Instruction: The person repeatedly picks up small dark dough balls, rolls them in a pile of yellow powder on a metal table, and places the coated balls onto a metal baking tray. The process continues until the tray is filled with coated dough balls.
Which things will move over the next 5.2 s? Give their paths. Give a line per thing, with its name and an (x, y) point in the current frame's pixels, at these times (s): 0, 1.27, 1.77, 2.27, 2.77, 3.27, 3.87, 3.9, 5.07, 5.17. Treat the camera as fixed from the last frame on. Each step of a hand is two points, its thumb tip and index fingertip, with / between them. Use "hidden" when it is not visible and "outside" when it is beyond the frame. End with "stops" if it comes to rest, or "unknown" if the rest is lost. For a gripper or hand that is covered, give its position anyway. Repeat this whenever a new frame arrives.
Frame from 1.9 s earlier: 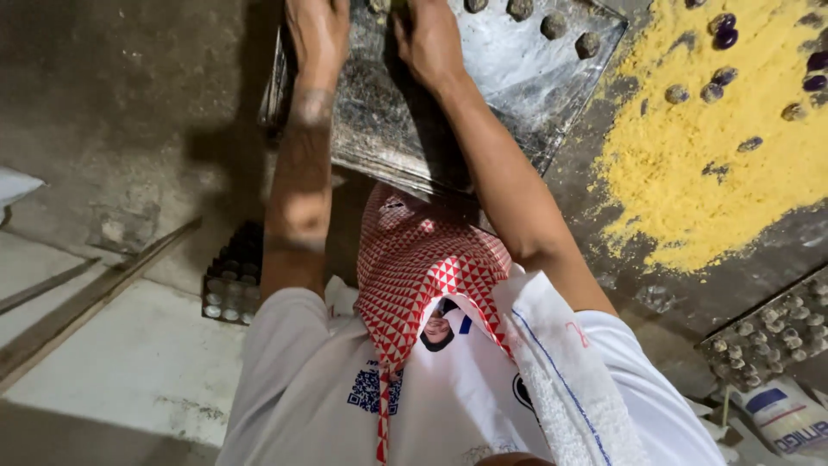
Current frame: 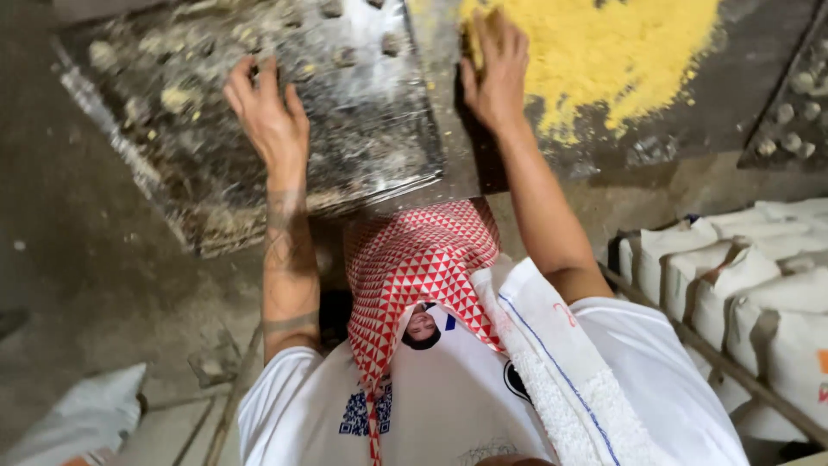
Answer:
small dough ball: hidden hidden hidden hidden hidden hidden hidden hidden (271, 143) (214, 145)
small dough ball: hidden hidden hidden hidden hidden hidden (524, 6) (523, 7) (243, 181) (181, 178)
left hand: (290, 83)/(277, 57) outside outside outside (542, 54)/(538, 23) (553, 9)/outside outside outside (250, 167)/(233, 160) (185, 169)/(165, 168)

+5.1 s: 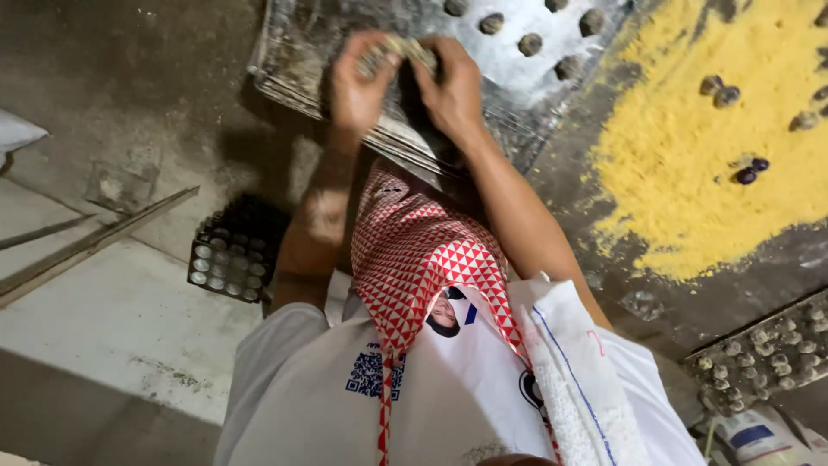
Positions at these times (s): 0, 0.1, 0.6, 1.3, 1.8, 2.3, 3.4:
small dough ball: (417, 53) (373, 10) (393, 13) stops
small dough ball: (371, 61) (320, 9) outside outside stops
left hand: (396, 56)/(387, 37) (338, 5)/outside (347, 1)/outside (416, 83)/(415, 64) (481, 106)/(501, 61) outside (742, 113)/(769, 99)
right hand: (416, 58)/(422, 43) (373, 19)/outside (395, 27)/outside (460, 79)/(476, 51) (488, 112)/(502, 87) (600, 239)/(632, 250) (742, 142)/(778, 121)

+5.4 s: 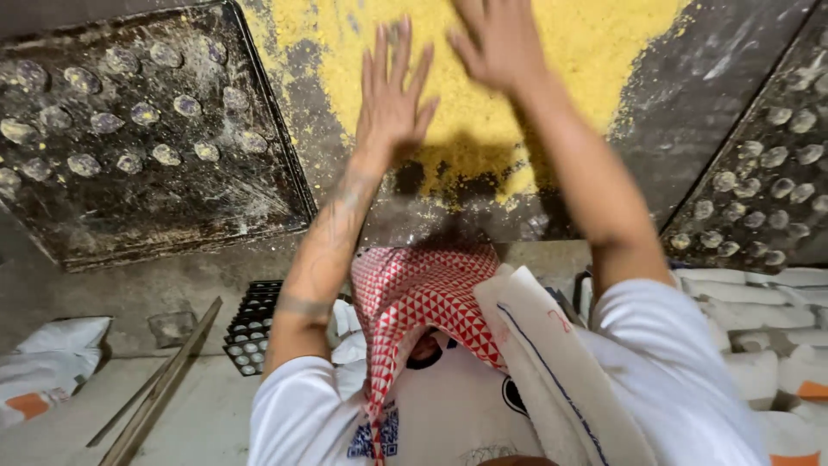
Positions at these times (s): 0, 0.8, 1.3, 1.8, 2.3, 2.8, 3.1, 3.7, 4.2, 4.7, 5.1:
small dough ball: hidden hidden (497, 79) (462, 111) (366, 151) (156, 231) (54, 222) (65, 211) stops
small dough ball: hidden hidden hidden hidden (336, 157) (134, 249) (105, 250) (47, 253) (133, 238) (167, 226) (187, 193)
left hand: (431, 95)/(426, 42) (380, 143)/(372, 128) (391, 90)/(387, 70) (421, 108)/(424, 96) (346, 162)/(338, 134) (133, 252)/(121, 238) (19, 229)/outside (49, 250)/(19, 242) (125, 246)/(116, 227) (163, 235)/(143, 211) (156, 213)/(151, 198)
right hand: (448, 33)/outside (528, 116)/(529, 90) (480, 82)/(495, 63) (446, 121)/(451, 104) (363, 168)/(354, 152) (124, 262)/(116, 245) (35, 253)/(8, 240) (117, 244)/(87, 233) (142, 232)/(120, 224) (173, 249)/(152, 229) (204, 230)/(181, 218)

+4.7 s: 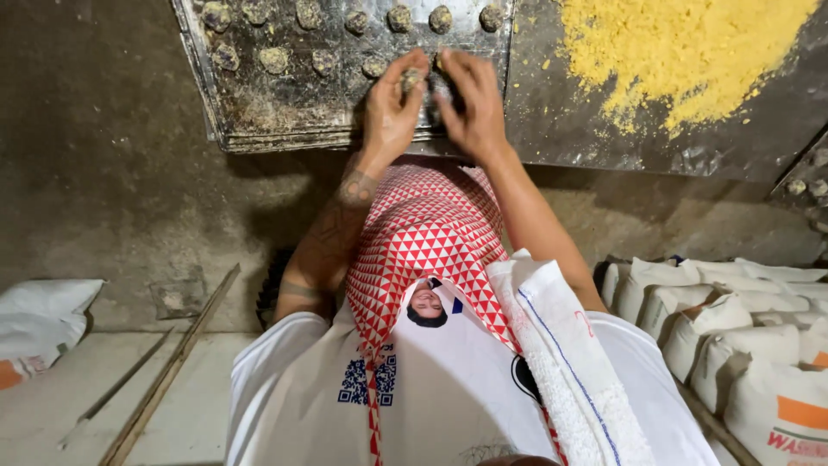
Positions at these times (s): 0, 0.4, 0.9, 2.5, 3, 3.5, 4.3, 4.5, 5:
small dough ball: (413, 79) (408, 60) (408, 60) (408, 60) (408, 60) (408, 60) hidden hidden hidden
small dough ball: hidden hidden hidden hidden hidden hidden outside (672, 10) (516, 37)
left hand: (424, 81)/(421, 45) (374, 77)/(384, 53) (338, 75)/(338, 50) (614, 31)/outside (610, 28)/outside (610, 21)/outside outside outside (511, 78)/(500, 55)
right hand: (439, 94)/(448, 57) (466, 81)/(470, 54) (517, 91)/(524, 68) (670, 22)/outside unknown

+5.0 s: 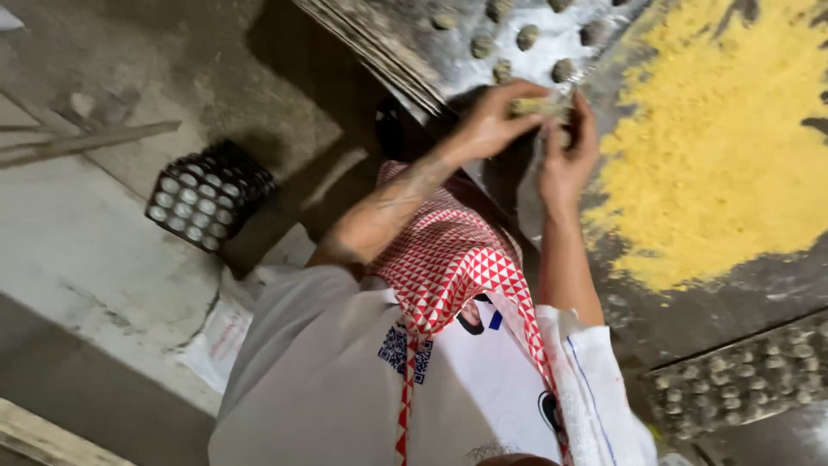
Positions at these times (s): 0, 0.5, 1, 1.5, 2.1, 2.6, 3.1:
small dough ball: (559, 110) (375, 6) (422, 46) stops
left hand: (541, 117)/(546, 94) outside (374, 53)/(376, 4) (395, 37)/(413, 17) (700, 144)/(704, 126) (450, 82)/(458, 55) (377, 76)/(381, 47)
right hand: (552, 119)/(572, 98) (342, 4)/outside (378, 52)/(377, 23) (490, 114)/(509, 99) (646, 198)/(673, 189) (545, 158)/(557, 139) (498, 82)/(507, 62)

